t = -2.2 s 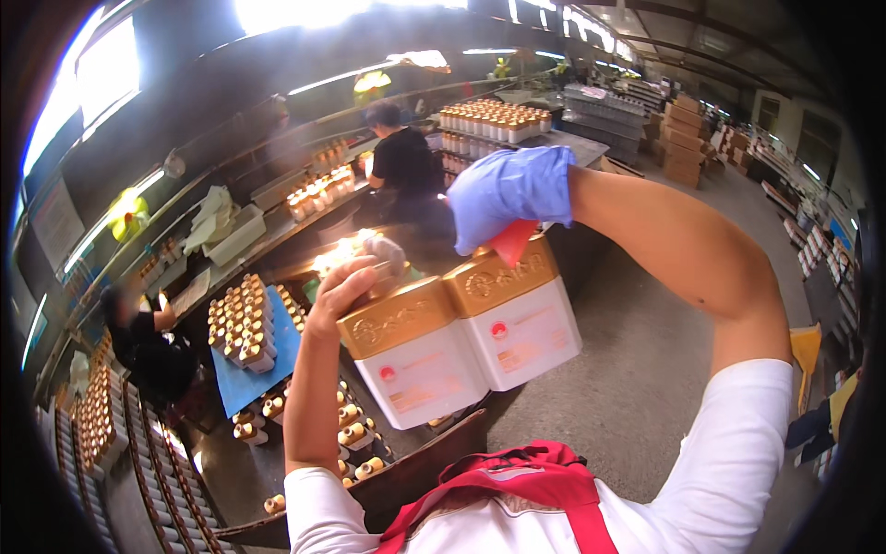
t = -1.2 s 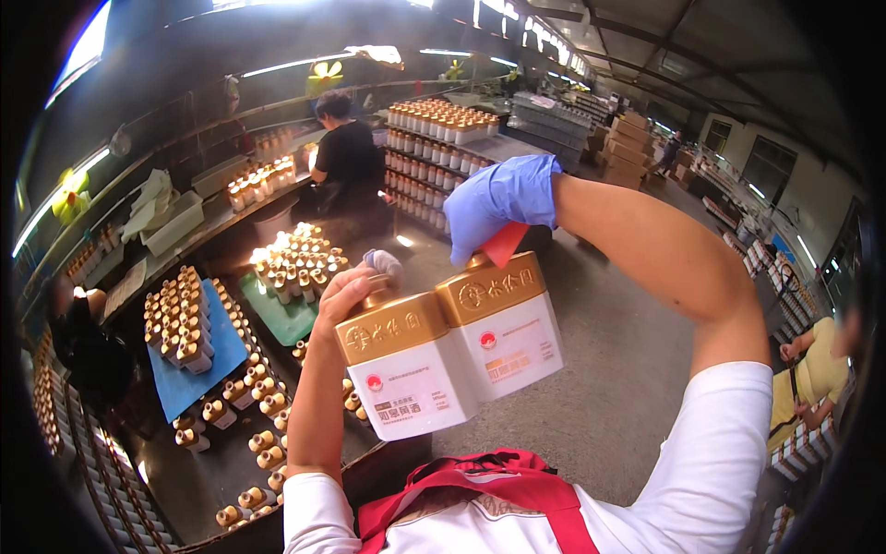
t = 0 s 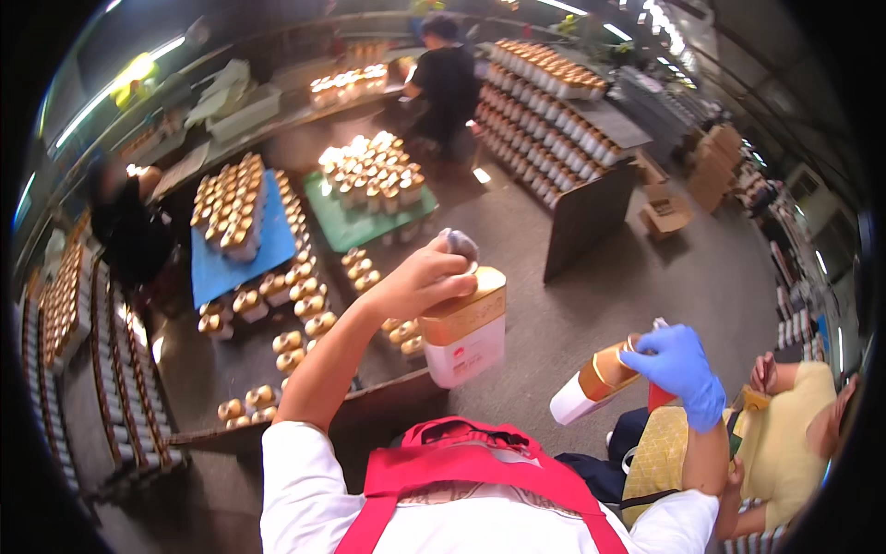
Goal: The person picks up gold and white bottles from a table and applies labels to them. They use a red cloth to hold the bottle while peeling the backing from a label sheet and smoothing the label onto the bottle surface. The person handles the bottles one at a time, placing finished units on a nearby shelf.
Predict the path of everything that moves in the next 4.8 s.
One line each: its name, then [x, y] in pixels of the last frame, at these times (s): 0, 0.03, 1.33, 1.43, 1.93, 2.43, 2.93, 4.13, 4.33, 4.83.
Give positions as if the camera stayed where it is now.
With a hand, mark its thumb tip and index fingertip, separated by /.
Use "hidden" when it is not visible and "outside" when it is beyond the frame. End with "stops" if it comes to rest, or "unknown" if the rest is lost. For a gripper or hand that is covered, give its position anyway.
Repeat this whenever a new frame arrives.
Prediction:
gold and white bottle: [464, 327] [459, 325] [341, 348] [340, 352] [339, 365] [338, 368] [331, 365] stops
gold and white bottle: [598, 381] [592, 379] [471, 388] [468, 386] [450, 379] [442, 377] [432, 360] [415, 364] [423, 371] [425, 385]
red squeegee card: [659, 396] [653, 396] [502, 416] [497, 414] [475, 402] [468, 398] hidden [477, 355] [460, 365] [441, 383]
left hand: [472, 283]/[455, 290] [469, 289]/[454, 292] [336, 357]/[333, 358] [332, 363]/[331, 364] [333, 377]/[332, 378] [330, 379]/[332, 378] [399, 399]/[417, 329] [368, 369]/[433, 341] [372, 374]/[436, 347] [378, 390]/[437, 365]
right hand: [628, 355]/[639, 356] [625, 361]/[637, 362] [486, 399]/[492, 396] [481, 398]/[488, 395] [463, 392]/[467, 387] [456, 389]/[460, 384] [454, 366]/[456, 361] [479, 360]/[479, 334] [462, 368]/[463, 344] [440, 382]/[443, 362]

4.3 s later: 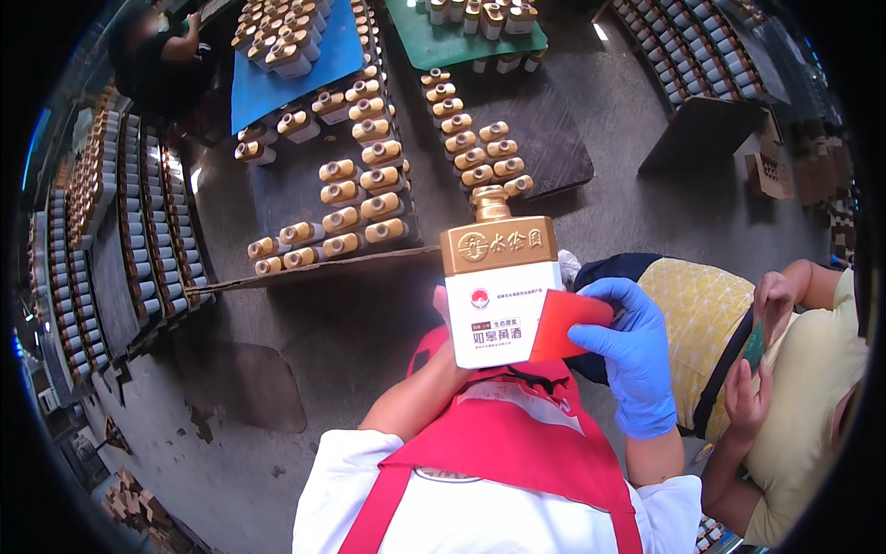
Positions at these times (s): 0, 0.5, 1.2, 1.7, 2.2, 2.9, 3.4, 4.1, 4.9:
gold and white bottle: [504, 289] [499, 305] [491, 319] [488, 330] [485, 341] [496, 349] [505, 339] [581, 313] [581, 311]
red squeegee card: [568, 325] [528, 331] [516, 345] [511, 357] [510, 377] [519, 398] [625, 407] [644, 364] [646, 346]
left hand: [430, 284]/[530, 252] [433, 303]/[521, 273] [418, 315]/[511, 281] unknown
right hand: [570, 334]/[581, 289] [528, 333]/[539, 297] [515, 344]/[527, 309] [509, 354]/[523, 320] [507, 375]/[523, 340] [519, 403]/[536, 364] [635, 407]/[636, 366] [658, 357]/[655, 333] [659, 341]/[656, 317]

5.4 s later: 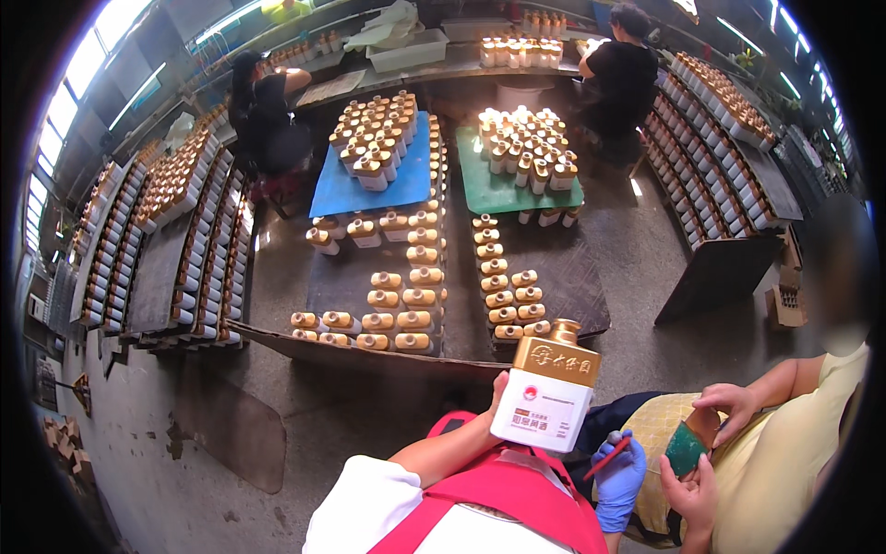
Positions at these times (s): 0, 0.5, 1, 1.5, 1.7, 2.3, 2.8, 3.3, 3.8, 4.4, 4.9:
gold and white bottle: [545, 393] [468, 384] [418, 396] [361, 340] [366, 327] [364, 295] [340, 276] [325, 300] [334, 325] [353, 346] [365, 364]
gold and white bottle: [338, 321] [338, 321] [338, 321] [338, 321] [338, 321] [318, 281] [279, 276] [277, 295] [286, 313] [298, 328] [306, 346]
red squeegee card: [606, 458] [552, 381] [489, 382] [389, 342] [381, 329] [379, 284] [365, 235] [354, 261] [367, 288] [386, 314] [397, 331]
left hand: [498, 368]/[573, 372] [419, 350]/[515, 371] [362, 382]/[464, 386] [355, 339]/[366, 322] [332, 331]/[337, 325] [319, 267]/[316, 272] [294, 237]/[291, 251] [297, 257]/[292, 269] [304, 272]/[300, 286] [322, 289]/[318, 301] [329, 307]/[325, 319]
right hand: [632, 442]/[627, 432] [534, 346]/[535, 321] [454, 356]/[462, 344] [378, 329]/[398, 325] [377, 317]/[395, 314] [378, 275]/[388, 272] [349, 234]/[356, 242] [329, 261]/[335, 267] [340, 280]/[345, 290] [362, 305]/[364, 311] [370, 322]/[373, 328]

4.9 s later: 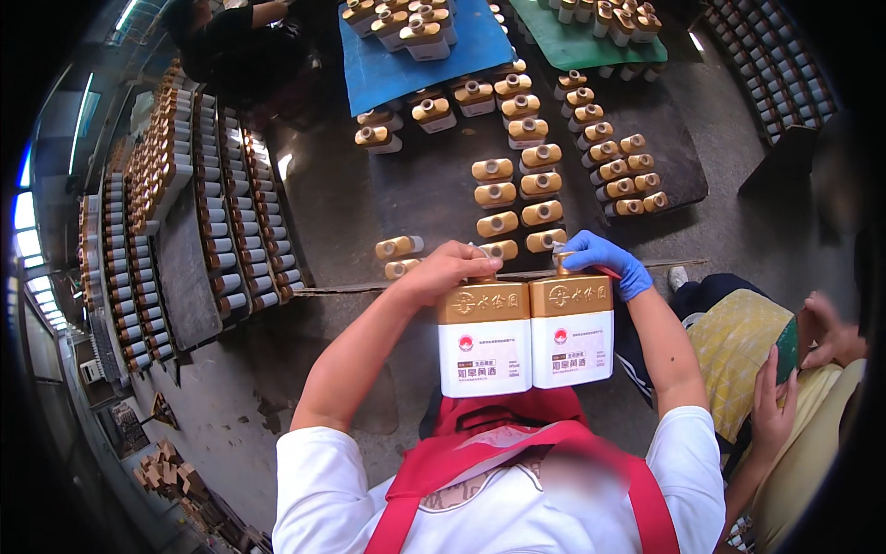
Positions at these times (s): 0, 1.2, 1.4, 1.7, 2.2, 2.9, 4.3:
gold and white bottle: [572, 330] [566, 343] [567, 346] [562, 349] [566, 351] [596, 330] [616, 521]
gold and white bottle: [485, 337] [484, 350] [485, 350] [482, 354] [483, 354] [419, 219] hidden
red squeegee card: [608, 273] [601, 287] [602, 289] [600, 295] [608, 303] [618, 375] [586, 539]
left hand: [499, 261]/[492, 278] [496, 277]/[487, 295] [497, 278]/[487, 297] [490, 283]/[484, 300] [484, 280]/[474, 299] [415, 230]/[407, 234] [694, 511]/[709, 512]
right hand: [563, 265]/[563, 271] [559, 280]/[560, 289] [559, 281]/[554, 291] [557, 285]/[552, 295] [568, 291]/[564, 299] [610, 344]/[624, 345] [611, 525]/[609, 526]

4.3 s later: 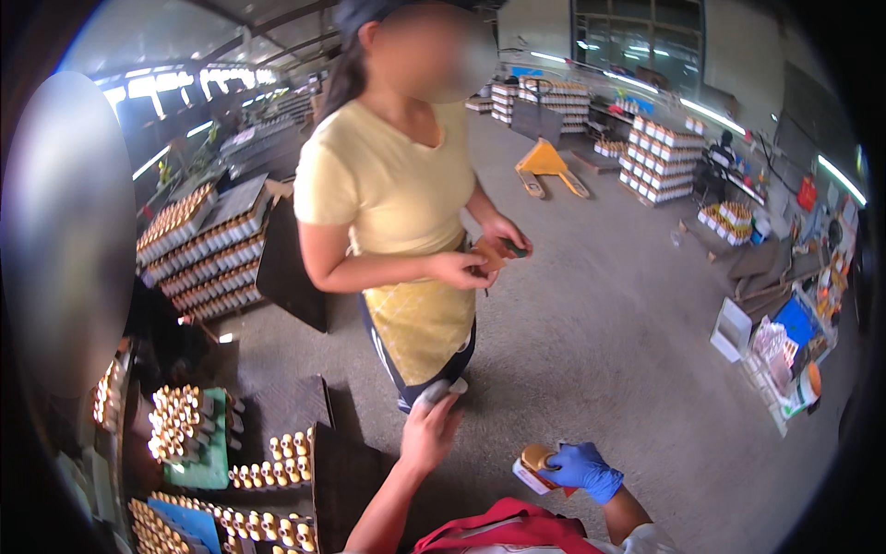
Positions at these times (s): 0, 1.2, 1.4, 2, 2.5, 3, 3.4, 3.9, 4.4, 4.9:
gold and white bottle: [537, 468] [671, 258] [659, 227] [659, 177] [641, 149] [628, 129] [609, 113] [598, 107] [597, 101] [604, 105]
red squeegee card: [569, 490] [685, 262] [675, 228] [658, 172] [648, 146] [633, 127] [615, 112] [602, 105] stops
brown squeegee card: [486, 258] hidden hidden [623, 126] [604, 117] [606, 112] [579, 113] [583, 97] stops
left hand: [456, 414]/[452, 393] [557, 180]/[553, 191] [560, 155]/[559, 165] [614, 128]/[621, 130] [597, 118]/[603, 118] [603, 114]/[606, 115] [575, 112]/[578, 112] [582, 98]/[583, 100] [573, 100]/[575, 100] [579, 96]/[580, 97]
right hand: [540, 474]/[550, 468] [672, 252]/[674, 254] [663, 219]/[666, 221] [660, 171]/[664, 172] [643, 144]/[647, 145] [628, 126]/[631, 127] [610, 111]/[612, 111] [599, 104]/[600, 105] [597, 98]/[598, 99] [604, 103]/[605, 104]

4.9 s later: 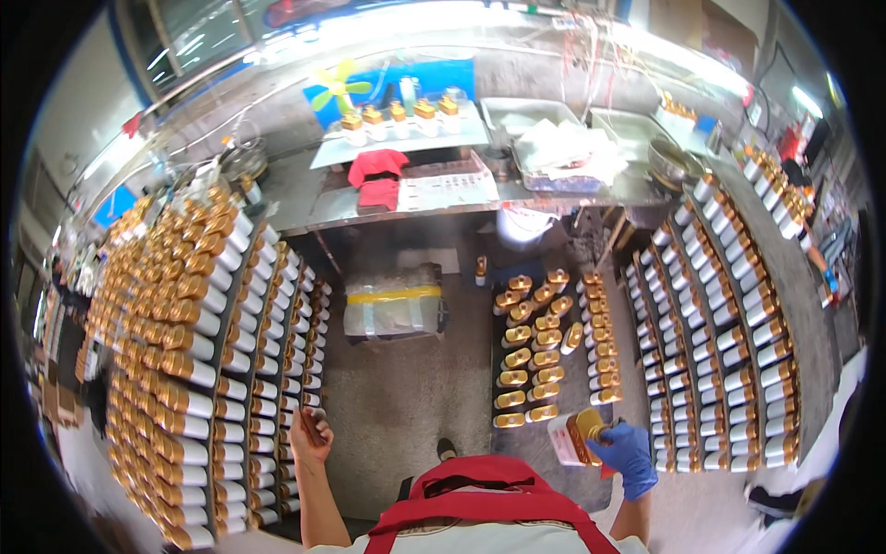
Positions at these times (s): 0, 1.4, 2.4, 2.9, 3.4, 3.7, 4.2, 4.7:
gold and white bottle: [577, 438] [575, 364] [572, 357] [572, 357] [572, 357] [572, 357] hidden hidden
red squeegee card: [606, 470] [565, 370] [512, 344] [516, 270] [464, 267] [458, 264] hidden hidden
brown squeegee card: [310, 427] [458, 284] [476, 196] [419, 154] [437, 177] [420, 197] [365, 193] [363, 189]
left hand: [297, 406]/[310, 410] [466, 279]/[465, 290] [466, 187]/[465, 188] [411, 149]/[410, 146] [431, 172]/[432, 170] [411, 193]/[410, 190] [357, 194]/[356, 193] [358, 192]/[357, 191]
right hand: [590, 442]/[603, 442] [577, 363]/[574, 374] [516, 325]/[514, 329] [523, 256]/[521, 262] [472, 255]/[471, 257] [465, 249]/[464, 249] [391, 207]/[393, 203] [368, 196]/[361, 188]

